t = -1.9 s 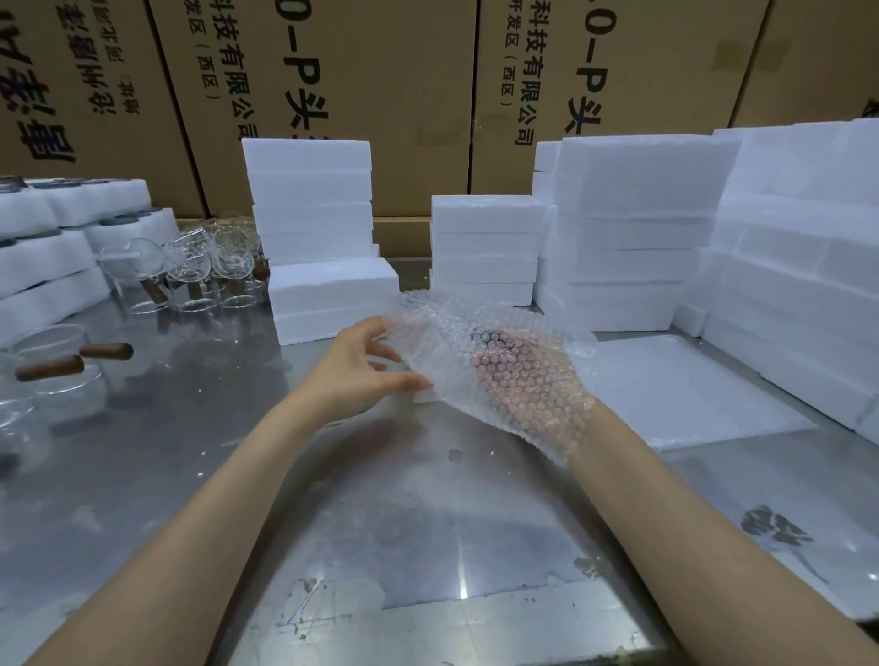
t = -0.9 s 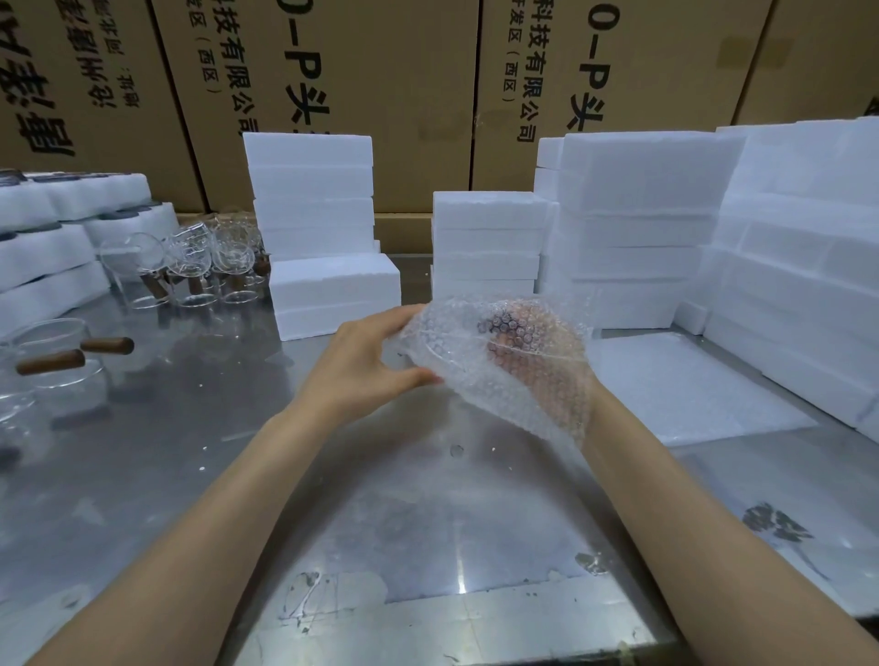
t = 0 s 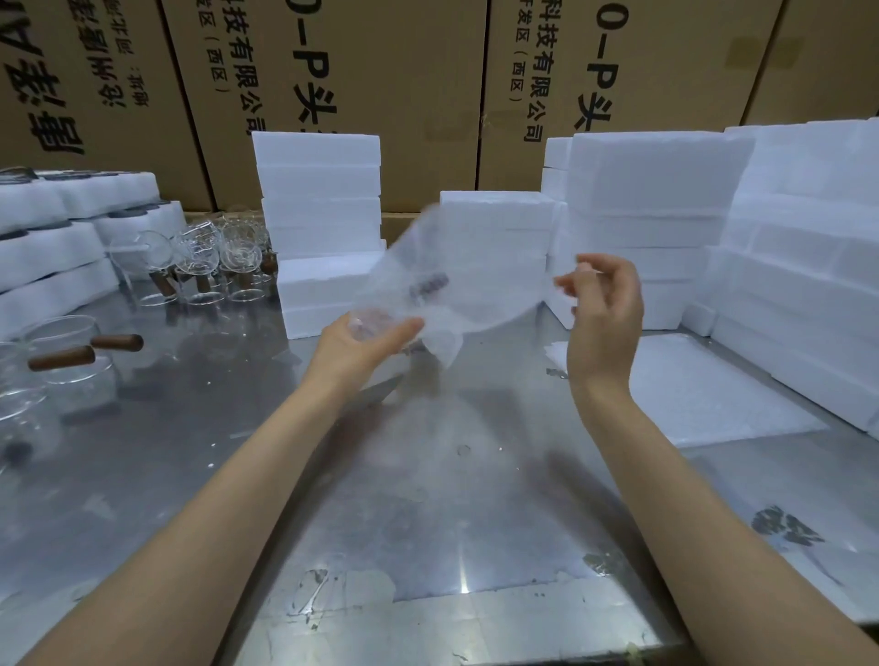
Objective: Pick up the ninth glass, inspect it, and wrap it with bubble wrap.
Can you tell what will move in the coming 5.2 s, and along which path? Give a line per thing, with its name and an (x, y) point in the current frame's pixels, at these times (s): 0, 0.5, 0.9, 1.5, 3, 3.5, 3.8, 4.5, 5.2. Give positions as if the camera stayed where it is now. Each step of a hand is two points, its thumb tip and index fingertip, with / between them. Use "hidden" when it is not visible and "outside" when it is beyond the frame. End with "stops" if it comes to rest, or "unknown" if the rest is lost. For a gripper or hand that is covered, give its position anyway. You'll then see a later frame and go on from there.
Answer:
glass cup with wooden handle: (383, 319) (416, 330) (435, 358) (441, 377) (444, 372) (439, 374) (434, 374) (438, 379) (439, 384)
clear bubble wrap bag: (453, 275) (438, 261) (449, 311) (451, 355) (459, 342) (447, 342) (434, 347) (439, 369) (442, 382)
left hand: (425, 322)/(401, 317) (440, 333)/(430, 326) (460, 389)/(461, 351) (465, 419)/(469, 371) (467, 354)/(461, 329) (453, 344)/(453, 346) (443, 347)/(449, 337) (419, 307)/(443, 338) (431, 333)/(438, 359)
right hand: (582, 264)/(576, 259) (492, 300)/(486, 311) (511, 308)/(493, 305) (459, 347)/(464, 341) (501, 298)/(481, 322) (484, 299)/(469, 341) (438, 325)/(451, 287) (454, 342)/(455, 373) (479, 340)/(441, 332)

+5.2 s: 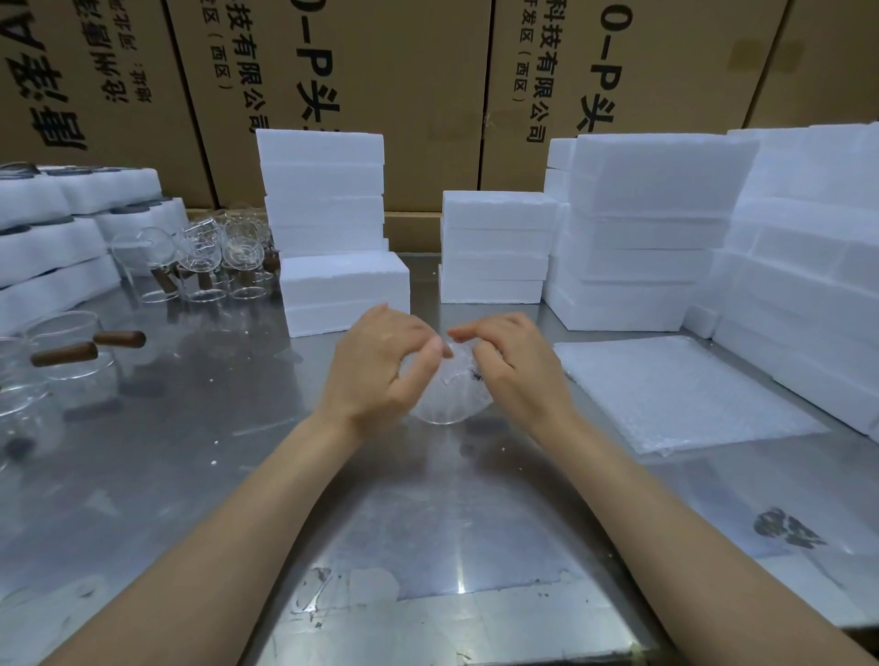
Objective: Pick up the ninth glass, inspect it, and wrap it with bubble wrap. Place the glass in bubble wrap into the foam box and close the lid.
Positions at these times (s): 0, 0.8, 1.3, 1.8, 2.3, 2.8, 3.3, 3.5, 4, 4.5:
glass cup with wooden handle: (442, 383) (440, 383) (438, 381) (437, 382) (421, 381) stops
clear bubble wrap bag: (445, 382) (443, 382) (440, 380) (438, 381) (427, 379) stops
white foam box lid: (345, 277) (345, 277) (345, 277) (345, 277) (345, 277) (345, 277) (354, 272) (362, 276) (416, 299) (449, 317)
white foam box base: (339, 316) (339, 316) (339, 316) (339, 316) (339, 316) (339, 316) (362, 308) (368, 313) (415, 343) (439, 359)
left hand: (436, 333)/(442, 358) (460, 384)/(440, 390) (454, 373)/(438, 383) (421, 334)/(422, 362) (277, 313)/(290, 317) (288, 280)/(270, 282) (299, 276)/(295, 282) (306, 277)/(303, 281) (347, 295)/(349, 303) (373, 298)/(370, 332)
right hand: (483, 340)/(444, 331) (473, 353)/(440, 361) (454, 373)/(436, 374) (467, 371)/(431, 361) (535, 332)/(519, 319) (440, 291)/(436, 294) (425, 290)/(413, 288) (432, 295)/(415, 291) (498, 319)/(477, 317) (527, 335)/(511, 336)

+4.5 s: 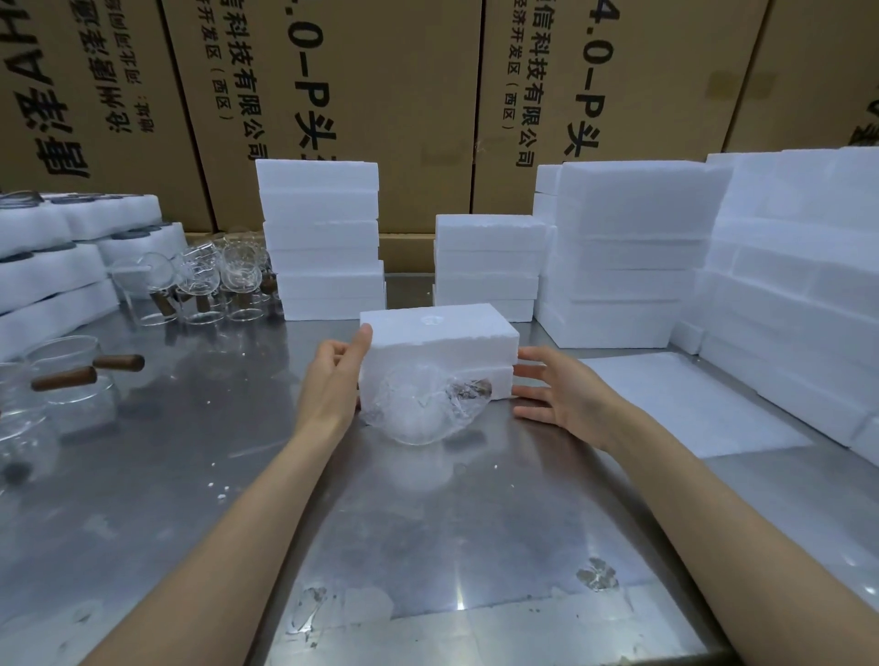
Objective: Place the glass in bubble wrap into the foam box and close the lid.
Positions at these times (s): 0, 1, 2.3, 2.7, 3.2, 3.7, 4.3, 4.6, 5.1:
glass cup with wooden handle: (415, 405) (415, 405) (393, 346) (391, 352) (406, 351) hidden hidden hidden hidden
clear bubble wrap bag: (422, 405) (422, 405) (390, 340) (390, 348) (415, 348) hidden hidden hidden hidden
white foam box lid: (439, 339) (304, 267) (306, 274) (339, 275) (395, 300) (415, 319) (424, 336) stops
left hand: (368, 320)/(365, 353) (283, 333)/(310, 335) (296, 339)/(323, 342) (308, 333)/(336, 338) (322, 314)/(331, 330) (354, 305)/(358, 310) (357, 317)/(348, 358) (360, 325)/(349, 356) (364, 333)/(378, 355)
right hand: (518, 353)/(503, 354) (443, 381)/(447, 341) (395, 348)/(399, 344) (398, 357)/(395, 328) (513, 286)/(502, 270) (491, 299)/(489, 282) (489, 306)/(483, 300) (489, 316)/(485, 301) (484, 311)/(484, 304)

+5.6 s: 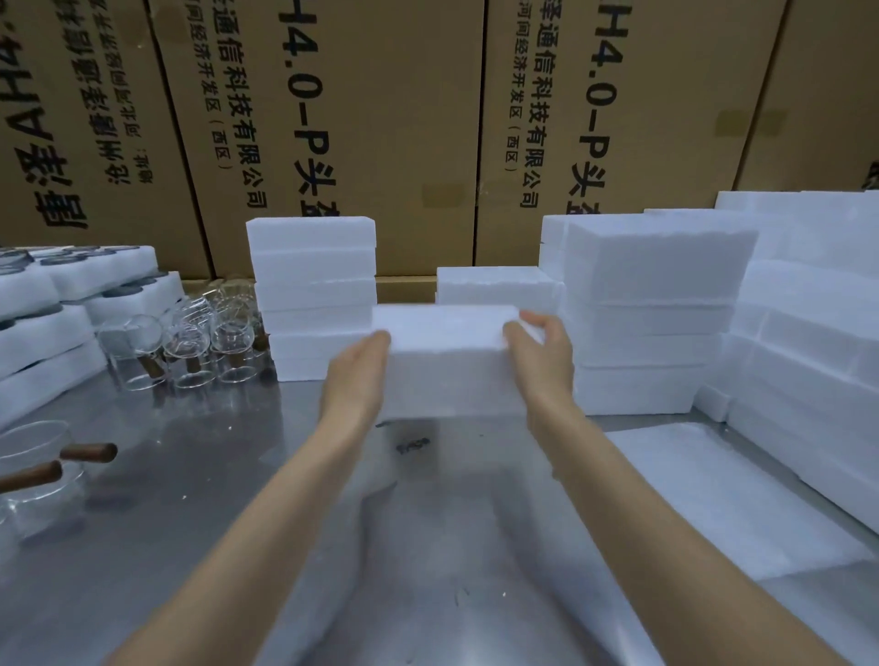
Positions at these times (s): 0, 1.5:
white foam box lid: (448, 343) (486, 233)
white foam box base: (450, 395) (485, 264)
left hand: (380, 335)/(389, 352) (448, 206)/(445, 237)
right hand: (511, 324)/(517, 312) (511, 190)/(509, 217)

